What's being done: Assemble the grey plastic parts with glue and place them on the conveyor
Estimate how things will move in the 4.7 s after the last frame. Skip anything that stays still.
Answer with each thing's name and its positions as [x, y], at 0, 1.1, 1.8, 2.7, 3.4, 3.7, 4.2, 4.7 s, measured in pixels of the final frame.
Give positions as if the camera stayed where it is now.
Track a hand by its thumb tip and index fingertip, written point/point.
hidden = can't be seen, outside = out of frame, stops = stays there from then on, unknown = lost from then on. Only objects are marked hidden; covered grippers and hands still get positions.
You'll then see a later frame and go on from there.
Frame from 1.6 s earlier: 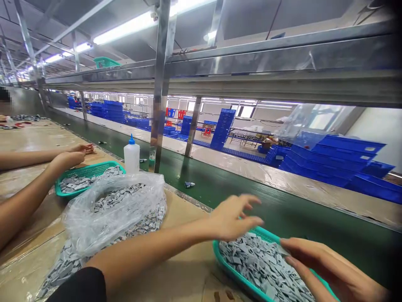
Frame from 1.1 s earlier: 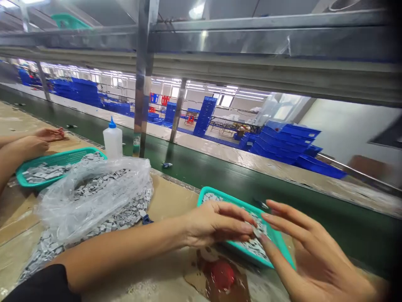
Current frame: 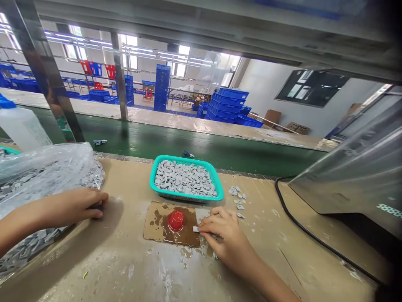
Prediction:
dark blue and grey plastic body: [96, 206] [170, 187] [170, 196] [144, 142] hidden hidden hidden hidden
dark blue and grey plastic body: [188, 155] [188, 155] [188, 155] hidden hidden [144, 150] [168, 187] [167, 195]
small grey plastic piece: [196, 229] [203, 209] [186, 200] hidden hidden hidden hidden hidden
small grey plastic piece: hidden hidden hidden hidden hidden [195, 173] [185, 196] [184, 205]
left hand: [102, 211]/[101, 215] [182, 194]/[185, 190] [184, 208]/[180, 207] [145, 138]/[149, 135] [140, 141]/[139, 141] [144, 146]/[149, 147] [188, 201]/[184, 194] [189, 211]/[185, 204]
right hand: [202, 227]/[197, 231] [211, 214]/[203, 213] [197, 201]/[187, 204] [200, 166]/[196, 164] [205, 183]/[198, 183] [200, 174]/[195, 175] [191, 197]/[187, 199] [198, 206]/[189, 210]

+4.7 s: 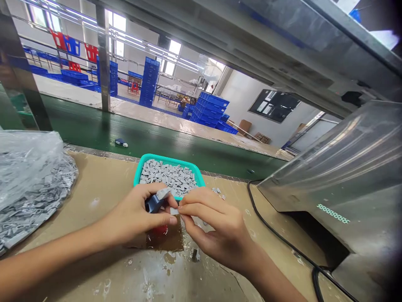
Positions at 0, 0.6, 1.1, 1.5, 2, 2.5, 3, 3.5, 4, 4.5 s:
dark blue and grey plastic body: [157, 200] [145, 174] [147, 180] [155, 186] [154, 186] [158, 189] [158, 191] [130, 165] [107, 144] [84, 124]
small grey plastic piece: [175, 211] [180, 237] [180, 235] [180, 235] [183, 232] [184, 186] [172, 192] hidden hidden hidden
left hand: [179, 217]/[175, 209] [162, 176]/[158, 182] [153, 184]/[161, 169] [164, 188]/[165, 175] [165, 187]/[168, 181] [170, 199]/[160, 192] [170, 203]/[157, 195] [158, 174]/[157, 175] unknown
right hand: [189, 212]/[179, 217] [189, 235]/[185, 243] [188, 234]/[183, 241] [187, 234]/[184, 241] [191, 232]/[187, 238] [191, 191]/[186, 190] [181, 195]/[174, 196] [164, 195]/[155, 185] [182, 180]/[175, 175] [193, 184]/[183, 177]

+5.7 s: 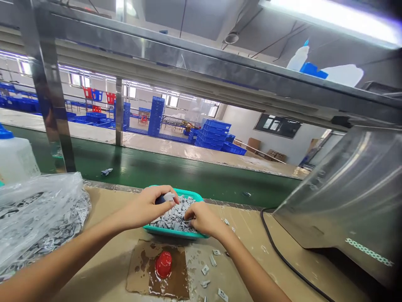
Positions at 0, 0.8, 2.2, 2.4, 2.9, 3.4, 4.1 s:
dark blue and grey plastic body: [165, 198] [168, 218] [167, 200] [169, 203] [171, 205] [173, 201] [176, 210]
small grey plastic piece: hidden hidden [182, 277] [182, 276] [196, 213] [192, 203] [181, 206]
left hand: [174, 203]/[178, 206] [188, 224]/[178, 224] [169, 199]/[173, 195] [174, 200]/[175, 198] [178, 212]/[179, 205] [176, 206]/[177, 200] [179, 213]/[173, 210]
right hand: [193, 220]/[183, 220] [185, 225]/[179, 224] [191, 277]/[186, 288] [191, 275]/[184, 287] [203, 219]/[199, 219] [194, 208]/[194, 204] [188, 211]/[181, 209]

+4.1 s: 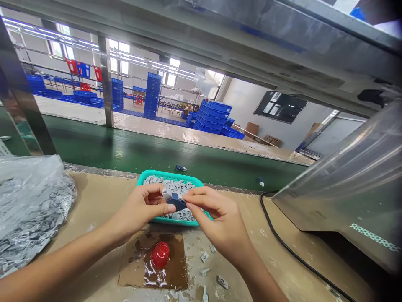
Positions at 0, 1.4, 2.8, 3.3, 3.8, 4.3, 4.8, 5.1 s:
dark blue and grey plastic body: [175, 203] [129, 157] [62, 161] stops
dark blue and grey plastic body: [181, 169] [181, 169] [148, 208] [149, 229] [152, 216] [163, 221] [165, 205] [160, 208]
small grey plastic piece: hidden hidden [165, 216] [173, 225] [185, 275] [182, 278] [182, 269] [184, 263]
left hand: [178, 206]/[172, 201] [137, 157]/[134, 149] [174, 218]/[164, 215] [177, 227]/[170, 228] [156, 229]/[172, 207] [167, 236]/[175, 226] [166, 213]/[175, 202] [164, 210]/[173, 202]
right hand: [190, 203]/[181, 201] [192, 201]/[183, 198] [179, 221]/[166, 221] [186, 231]/[172, 235] [196, 277]/[188, 281] [190, 277]/[183, 285] [189, 266]/[183, 277] [195, 262]/[188, 270]

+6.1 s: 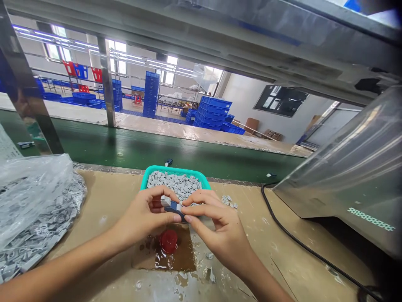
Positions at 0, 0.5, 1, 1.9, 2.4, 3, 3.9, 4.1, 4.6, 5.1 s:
dark blue and grey plastic body: [173, 207] [141, 154] [30, 142] stops
dark blue and grey plastic body: [168, 163] [168, 163] [168, 163] [162, 183] [163, 201] [171, 195] [170, 182] [169, 183] [175, 187] [174, 190]
small grey plastic piece: hidden hidden hidden hidden [186, 193] [189, 202] [191, 254] [190, 253] [200, 214] [184, 190]
left hand: [183, 217]/[177, 205] [141, 153]/[147, 151] [155, 156]/[153, 154] [178, 184]/[179, 181] [193, 195]/[193, 192] [194, 207]/[191, 200] [177, 184]/[176, 176] [177, 188]/[178, 178] [184, 197]/[185, 188] [185, 200]/[188, 183]
right hand: [189, 214]/[179, 216] [197, 192]/[190, 188] [202, 203]/[193, 203] [197, 193]/[192, 196] [189, 189]/[198, 186] [201, 202]/[193, 207] [199, 253]/[193, 260] [201, 252]/[193, 258] [208, 220]/[201, 221] [192, 195]/[186, 195]

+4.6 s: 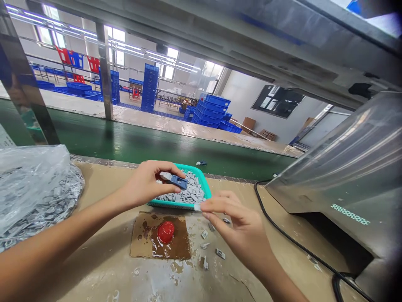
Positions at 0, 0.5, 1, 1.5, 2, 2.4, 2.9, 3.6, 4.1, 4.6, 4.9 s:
dark blue and grey plastic body: [175, 180] [175, 183] [178, 169] [154, 148] [131, 146] stops
dark blue and grey plastic body: [201, 164] [201, 164] [201, 164] [201, 164] [201, 164] [176, 137] [172, 174] [170, 178] [176, 184] [171, 180] [177, 184]
small grey plastic piece: [197, 206] [183, 183] [184, 172] hidden hidden hidden hidden hidden hidden hidden hidden
small grey plastic piece: hidden hidden hidden hidden hidden [199, 187] [186, 181] [186, 230] [184, 233] [185, 233] [189, 227]
left hand: [183, 190]/[184, 181] [183, 193]/[187, 177] [186, 177]/[181, 169] [153, 151]/[160, 150] [159, 153]/[157, 146] [167, 146]/[167, 147] [190, 182]/[187, 181] [177, 186]/[185, 172] [182, 187]/[186, 175] [180, 182]/[176, 176] [184, 191]/[182, 181]
right hand: [204, 212]/[199, 212] [190, 188]/[185, 188] [189, 186]/[186, 181] [200, 179]/[196, 166] unknown

